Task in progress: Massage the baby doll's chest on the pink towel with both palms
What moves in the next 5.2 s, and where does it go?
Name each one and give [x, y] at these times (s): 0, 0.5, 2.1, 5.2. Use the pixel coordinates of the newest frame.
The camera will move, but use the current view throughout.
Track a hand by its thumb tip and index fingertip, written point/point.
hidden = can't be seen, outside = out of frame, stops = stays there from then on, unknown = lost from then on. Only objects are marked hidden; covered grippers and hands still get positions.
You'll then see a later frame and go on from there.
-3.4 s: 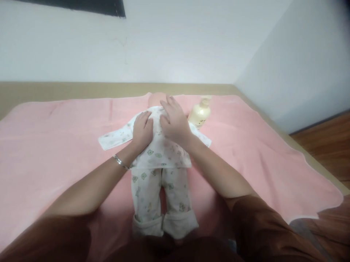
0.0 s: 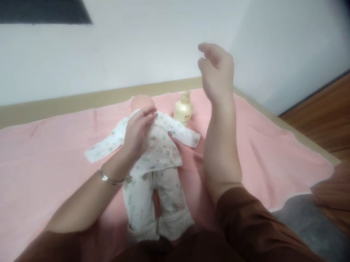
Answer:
left hand: [151, 116]/[155, 108] [157, 89]/[172, 86] [54, 109]/[103, 87] unknown
right hand: [205, 63]/[194, 45] [166, 83]/[167, 93] [159, 77]/[151, 62] unknown

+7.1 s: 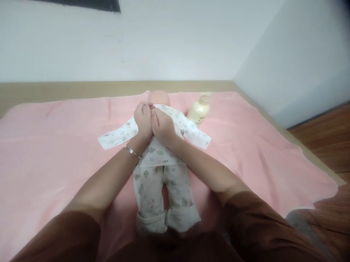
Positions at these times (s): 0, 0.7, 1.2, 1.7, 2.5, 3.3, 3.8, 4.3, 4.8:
left hand: [147, 106]/[153, 107] [148, 116]/[153, 110] [148, 116]/[153, 110] [147, 117]/[151, 111] [152, 114]/[155, 111] [155, 117]/[156, 121] [156, 120]/[157, 116] stops
right hand: [153, 112]/[148, 118] [155, 119]/[154, 108] [157, 125]/[152, 114] [153, 131]/[148, 119] [159, 119]/[155, 110] [163, 128]/[160, 123] [162, 120]/[163, 114] [162, 122]/[160, 114] [161, 122]/[160, 113]

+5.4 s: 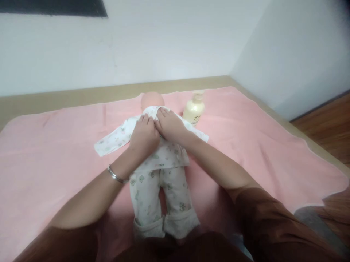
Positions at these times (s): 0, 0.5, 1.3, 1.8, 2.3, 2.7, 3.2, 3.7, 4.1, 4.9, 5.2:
left hand: [154, 127]/[155, 121] [152, 126]/[154, 125] [147, 120]/[150, 123] [148, 121]/[150, 115] [148, 121]/[149, 113] [148, 121]/[149, 114] [155, 127]/[156, 116] [149, 120]/[148, 115] [151, 129]/[153, 126] [150, 121]/[150, 116] [149, 123]/[152, 119]
right hand: [156, 120]/[158, 110] [161, 132]/[157, 131] [153, 125]/[147, 116] [152, 120]/[152, 109] [154, 120]/[155, 112] [158, 122]/[158, 126] [155, 117]/[159, 109] [155, 124]/[159, 115] [156, 119]/[161, 115] [156, 118]/[159, 116] [158, 122]/[160, 122]

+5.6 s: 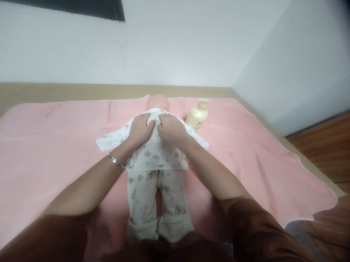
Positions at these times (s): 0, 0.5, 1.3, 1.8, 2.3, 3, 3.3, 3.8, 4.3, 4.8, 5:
left hand: [153, 120]/[152, 116] [152, 121]/[152, 116] [152, 121]/[151, 114] [152, 121]/[153, 117] [148, 120]/[150, 115] [149, 121]/[151, 115] [149, 120]/[153, 120] [149, 121]/[151, 115] [150, 120]/[151, 114] [174, 93]/[193, 102] [184, 93]/[192, 98]
right hand: [162, 123]/[160, 125] [161, 121]/[163, 113] [159, 121]/[162, 120] [160, 121]/[160, 114] [155, 126]/[153, 117] [158, 124]/[154, 113] [155, 125]/[147, 114] [194, 90]/[185, 79] [198, 87]/[192, 97] [199, 86]/[193, 97] [200, 85]/[194, 96]

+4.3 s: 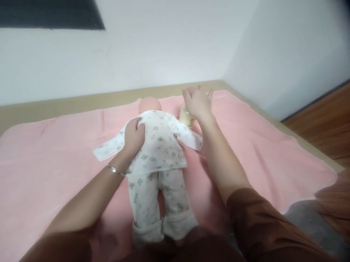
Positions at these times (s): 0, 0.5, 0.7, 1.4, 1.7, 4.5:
left hand: [142, 124]/[143, 119] [161, 94]/[182, 100] [171, 93]/[181, 97] [119, 92]/[140, 84] [104, 92]/[121, 81] [130, 109]/[156, 102]
right hand: [183, 85]/[181, 96] [184, 84]/[182, 95] [185, 83]/[183, 95] [186, 94]/[188, 101] [182, 100]/[185, 93] [107, 153]/[108, 86]

